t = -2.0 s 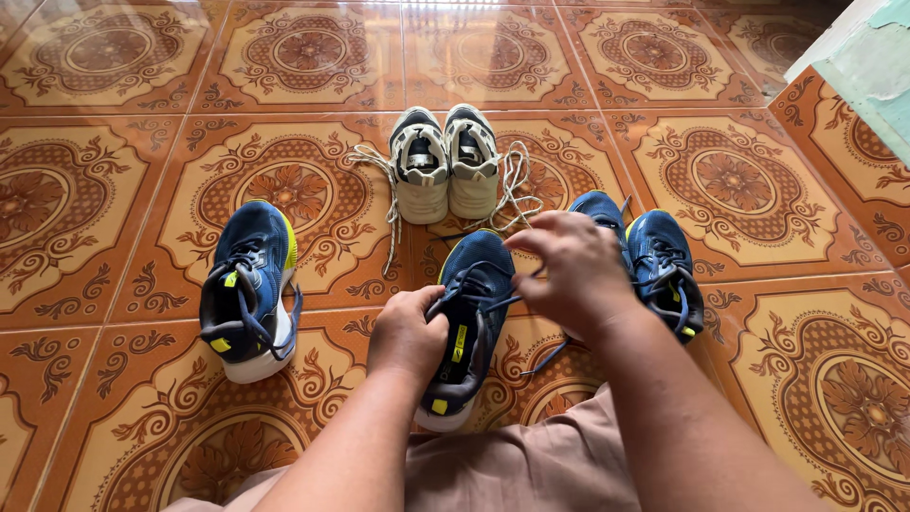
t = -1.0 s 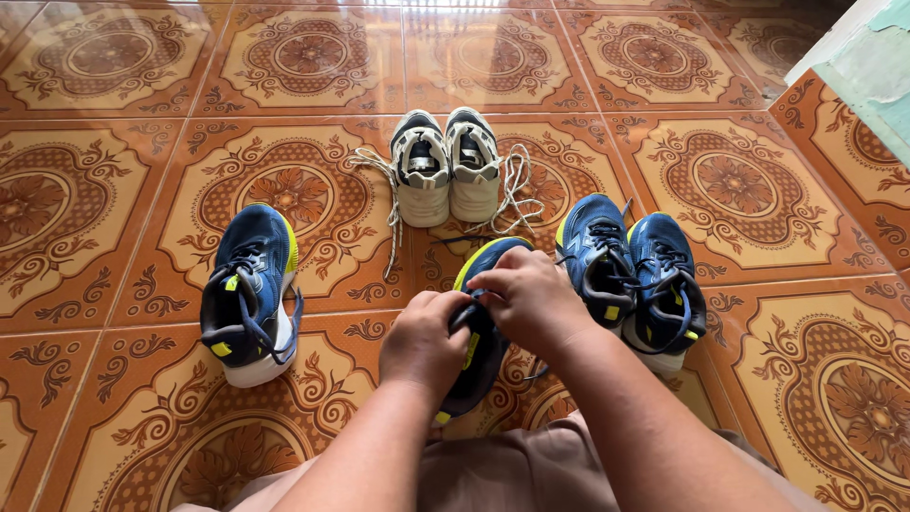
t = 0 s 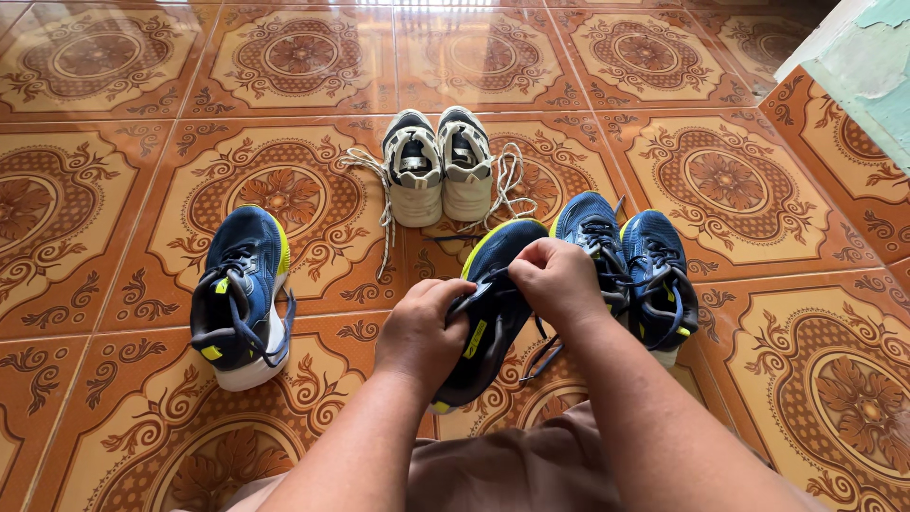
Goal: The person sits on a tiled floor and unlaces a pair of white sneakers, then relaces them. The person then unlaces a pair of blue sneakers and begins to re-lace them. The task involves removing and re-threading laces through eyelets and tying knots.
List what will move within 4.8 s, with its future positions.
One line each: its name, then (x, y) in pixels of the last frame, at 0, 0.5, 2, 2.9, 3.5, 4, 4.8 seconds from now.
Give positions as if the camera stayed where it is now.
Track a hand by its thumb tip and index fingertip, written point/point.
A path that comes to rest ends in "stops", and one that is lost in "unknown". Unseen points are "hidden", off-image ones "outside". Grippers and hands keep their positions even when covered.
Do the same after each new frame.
blue sneaker with yellow accents: (486, 316) (487, 335) (469, 331) (479, 326) stops
navy blue shoelace: (496, 282) (482, 304) (471, 289) (464, 284) (472, 282) (449, 274) (470, 284)
left hand: (460, 315)/(468, 288) (469, 327)/(475, 302) (435, 254)/(449, 253) (426, 261)/(417, 248) (453, 288)/(453, 285) (415, 219)/(421, 222) (492, 311)/(425, 252)
right hand: (515, 266)/(514, 263) (497, 294)/(490, 294) (473, 334)/(479, 282) (493, 338)/(514, 315) (480, 298)/(491, 281) (493, 305)/(493, 286) (488, 296)/(490, 289)

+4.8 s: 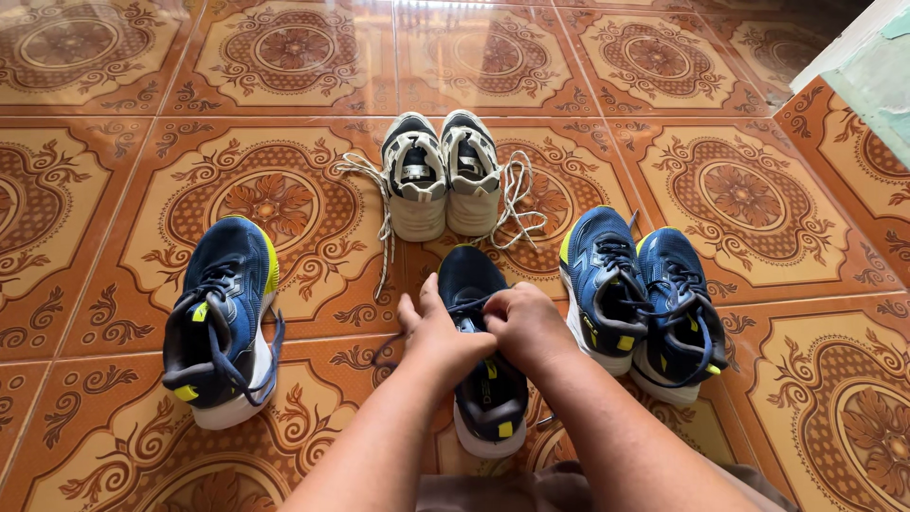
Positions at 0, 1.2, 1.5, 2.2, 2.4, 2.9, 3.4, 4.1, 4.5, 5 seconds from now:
navy blue shoelace: (469, 307) (495, 311) (505, 290) (501, 298) (485, 295) (487, 294) (511, 288) (480, 300) (516, 296) (478, 282)
left hand: (493, 339)/(422, 272) (453, 346)/(453, 320) (452, 346)/(457, 319) (438, 330)/(441, 307) (441, 325)/(445, 301) (437, 321)/(443, 297) (437, 324)/(441, 297) (469, 331)/(470, 301) (459, 332)/(464, 301) (466, 335)/(476, 301)
right hand: (488, 320)/(490, 312) (523, 299)/(527, 309) (589, 258)/(559, 253) (553, 271)/(551, 248) (523, 309)/(511, 296) (514, 319)/(518, 306) (600, 257)/(587, 261) (493, 309)/(490, 290) (547, 265)/(582, 223) (499, 311)/(502, 301)

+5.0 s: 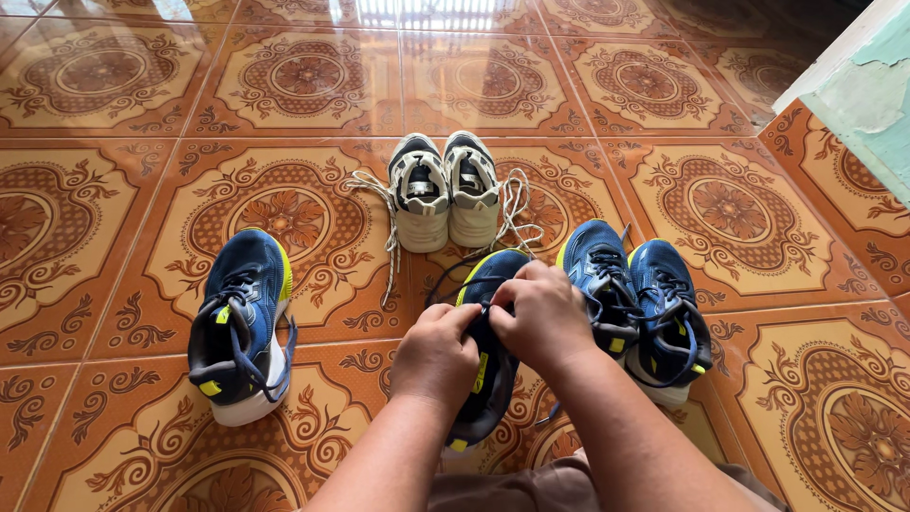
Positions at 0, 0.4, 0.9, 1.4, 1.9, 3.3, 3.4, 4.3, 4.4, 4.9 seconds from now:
blue sneaker with yellow accents: (486, 353) (491, 350) (467, 380) (468, 384) (468, 384) (473, 381) (474, 386) (482, 399) (484, 397) (486, 390)
navy blue shoelace: (478, 287) (486, 286) (527, 271) (508, 262) (493, 256) (530, 214) (510, 226) (484, 290) (486, 282) (568, 157)
left hand: (466, 337)/(476, 304) (469, 330)/(479, 306) (442, 351)/(457, 332) (498, 322)/(478, 275) (512, 310)/(515, 311) (469, 347)/(451, 307) (470, 359)/(451, 315) (484, 367)/(462, 331) (485, 372)/(464, 334) (478, 364)/(464, 330)
right hand: (498, 314)/(500, 305) (514, 290)/(507, 295) (631, 187)/(605, 188) (529, 220)/(517, 197) (542, 222)/(539, 186) (618, 175)/(616, 161) (580, 203)/(575, 190) (477, 314)/(479, 314) (487, 284)/(484, 290) (705, 136)/(680, 144)

